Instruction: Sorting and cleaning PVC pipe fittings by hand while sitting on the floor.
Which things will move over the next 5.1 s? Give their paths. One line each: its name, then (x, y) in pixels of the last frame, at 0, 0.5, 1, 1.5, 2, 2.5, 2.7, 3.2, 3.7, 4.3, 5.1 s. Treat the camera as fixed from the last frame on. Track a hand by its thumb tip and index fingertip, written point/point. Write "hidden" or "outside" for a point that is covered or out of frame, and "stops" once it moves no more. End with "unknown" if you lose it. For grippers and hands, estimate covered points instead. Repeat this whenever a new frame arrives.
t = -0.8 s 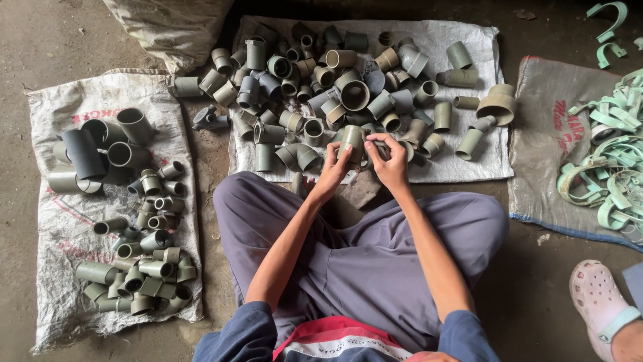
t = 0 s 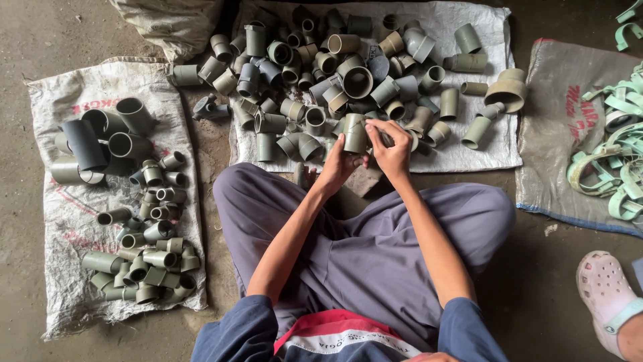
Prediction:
left hand: (344, 132)/(362, 138) (343, 133)/(366, 138) (350, 136)/(340, 127) (343, 136)/(347, 132) (364, 147)/(357, 134) (354, 140)/(358, 128) (346, 138)/(353, 129) (344, 138)/(355, 130) (347, 140)/(360, 131) (369, 152)/(363, 137) (358, 146)/(358, 132)
right hand: (370, 123)/(366, 122) (373, 123)/(370, 119) (362, 134)/(361, 131) (358, 143)/(359, 138) (375, 122)/(374, 117) (378, 122)/(379, 120) (366, 140)/(367, 135) (368, 138)/(368, 133) (378, 126)/(379, 122) (373, 131)/(372, 126) (380, 125)/(380, 122)

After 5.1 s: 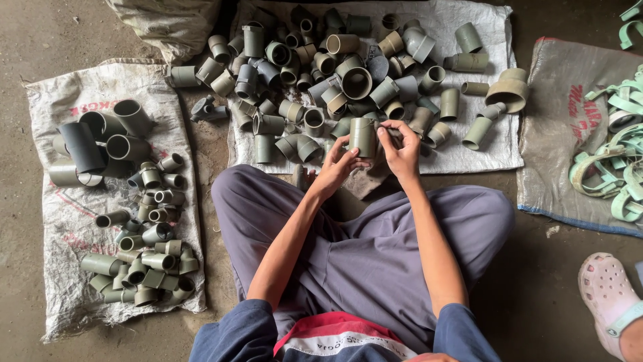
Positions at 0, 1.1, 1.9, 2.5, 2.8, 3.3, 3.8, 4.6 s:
gray-green PVC pipe coupling: (363, 138) (351, 137) (352, 137) (353, 138) (350, 140) (342, 167) (326, 168) (334, 170)
small scraping knife: (391, 133) (378, 145) (380, 146) (381, 143) (381, 135) (372, 147) (369, 170) (350, 205)
left hand: (357, 149)/(357, 136) (346, 141)/(346, 138) (346, 141)/(348, 138) (361, 143)/(358, 134) (347, 147)/(341, 133) (341, 174)/(330, 155) (320, 173)/(306, 134) (344, 176)/(321, 147)
right hand: (379, 129)/(380, 126) (364, 142)/(367, 141) (362, 147)/(365, 144) (364, 139)/(365, 138) (366, 128)/(368, 127) (359, 141)/(358, 139) (356, 171)/(357, 157) (342, 206)/(336, 207)

